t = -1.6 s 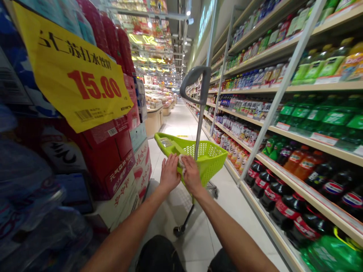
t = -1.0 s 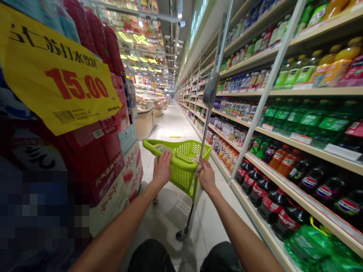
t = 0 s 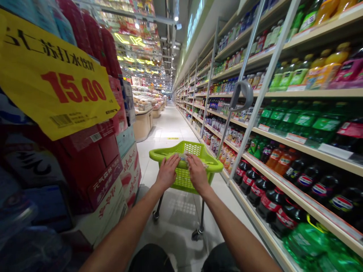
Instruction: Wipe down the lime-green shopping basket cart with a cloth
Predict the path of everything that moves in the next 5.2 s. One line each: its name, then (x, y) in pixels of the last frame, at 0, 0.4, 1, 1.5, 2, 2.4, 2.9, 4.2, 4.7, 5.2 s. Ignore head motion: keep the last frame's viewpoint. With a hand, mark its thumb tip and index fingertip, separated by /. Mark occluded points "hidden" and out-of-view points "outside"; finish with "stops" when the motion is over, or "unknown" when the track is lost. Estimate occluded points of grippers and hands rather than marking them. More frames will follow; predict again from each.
small whitish wiping cloth: (186, 157) (196, 164) (200, 161) (197, 159) (197, 152) (182, 157) (188, 160) (195, 160) (184, 158) (189, 161)
left hand: (173, 172)/(181, 159) (180, 173)/(186, 159) (182, 173)/(188, 158) (182, 174)/(189, 160) (198, 159)/(199, 150) (180, 163)/(185, 157) (187, 164)/(191, 157) (187, 164)/(192, 156) (178, 160)/(182, 154) (183, 163)/(187, 156)
right hand: (192, 167)/(186, 157) (198, 165)/(195, 155) (205, 165)/(199, 156) (203, 163)/(197, 154) (198, 158)/(200, 144) (206, 161)/(205, 153) (208, 164)/(206, 154) (206, 166)/(205, 156) stops

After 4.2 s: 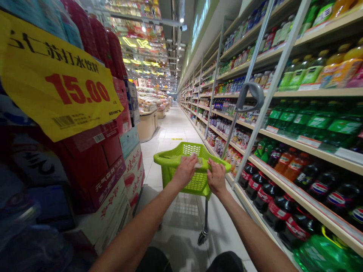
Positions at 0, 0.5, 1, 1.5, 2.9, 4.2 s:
small whitish wiping cloth: (197, 162) (186, 160) (191, 163) (197, 164) (214, 169) (218, 165)
left hand: (190, 166)/(194, 159) (180, 162)/(184, 156) (185, 165)/(189, 158) (191, 165)/(195, 158) (184, 173)/(181, 157) (192, 167)/(187, 158)
right hand: (209, 170)/(208, 159) (209, 170)/(208, 160) (209, 171)/(207, 162) (205, 172)/(204, 161) (216, 166)/(210, 165) (217, 168)/(213, 162)

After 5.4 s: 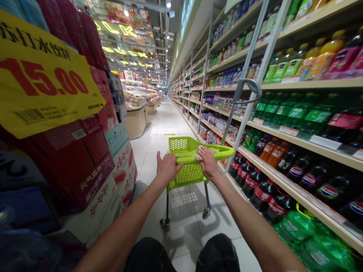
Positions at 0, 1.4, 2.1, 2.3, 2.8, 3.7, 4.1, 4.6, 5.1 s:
lime-green shopping cart: (192, 160) (187, 170) stops
small whitish wiping cloth: (199, 156) (218, 160) (219, 187) (227, 168) (231, 158) (213, 167) (200, 166) (214, 161) (196, 168)
left hand: (183, 163)/(179, 161) (185, 183)/(189, 167) (187, 187)/(190, 171) (186, 188)/(189, 171) (182, 188)/(181, 171) (172, 191)/(175, 174) stops
right hand: (200, 160)/(196, 154) (215, 169)/(210, 163) (224, 189)/(218, 183) (229, 176)/(225, 169) (227, 166)/(223, 159) (215, 164)/(212, 161) (194, 175)/(194, 170) (219, 166)/(213, 160) (201, 172)/(195, 167)

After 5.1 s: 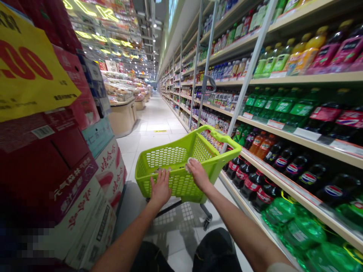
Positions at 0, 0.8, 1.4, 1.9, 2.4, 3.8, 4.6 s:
small whitish wiping cloth: (189, 165) (154, 172) (140, 174) (142, 173) (141, 172) (141, 172) (164, 168)
left hand: (167, 188)/(169, 171) (153, 176)/(157, 168) (141, 179)/(146, 170) (143, 180)/(150, 172) (145, 180)/(151, 172) (144, 182)/(150, 170) (161, 180)/(168, 171)
right hand: (195, 168)/(189, 163) (196, 167)/(195, 159) (192, 171)/(191, 164) stops

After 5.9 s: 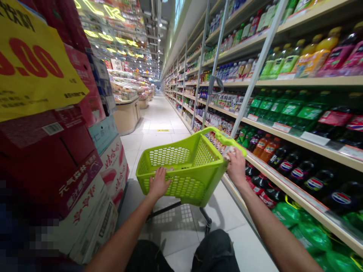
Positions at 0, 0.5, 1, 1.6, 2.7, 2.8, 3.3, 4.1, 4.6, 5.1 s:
small whitish wiping cloth: (228, 153) (238, 155) (223, 157) (188, 187) (170, 185) (176, 171) (188, 174) (212, 167) (197, 164) (213, 158)
left hand: (171, 177)/(168, 166) (168, 184)/(167, 169) (167, 187)/(168, 170) (154, 191)/(156, 174) (140, 193)/(146, 176) (148, 192)/(154, 174) (164, 189)/(169, 172) (175, 187)/(178, 170) (177, 186)/(181, 170) (177, 186)/(182, 170)
right hand: (225, 160)/(219, 153) (234, 165)/(230, 157) (225, 166)/(221, 158) (194, 190)/(187, 185) (174, 190)/(168, 187) (179, 185)/(173, 180) (191, 186)/(185, 181) (213, 179)/(208, 172) (204, 169)/(199, 165) (223, 162)/(216, 158)

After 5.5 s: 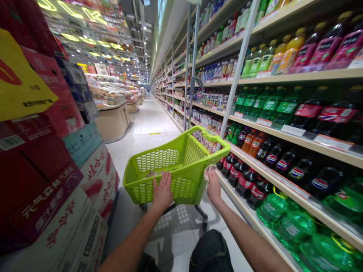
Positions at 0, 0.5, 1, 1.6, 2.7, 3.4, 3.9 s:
lime-green shopping cart: (173, 168) (175, 168) (176, 166) (179, 164) (184, 163) (183, 167) (181, 164)
small whitish wiping cloth: (209, 172) (197, 164) (189, 165) (188, 166) (183, 187) (171, 203) (172, 183)
left hand: (167, 193)/(171, 175) (170, 194)/(173, 176) (161, 195)/(162, 176) (155, 201)/(156, 182) (158, 199)/(164, 182) (159, 199)/(167, 184) (160, 196)/(167, 182)
right hand: (214, 179)/(209, 168) (203, 169)/(196, 166) (197, 168)/(191, 165) (188, 173)/(181, 168) (187, 200)/(180, 193) (174, 208)/(167, 204) (178, 197)/(172, 191)

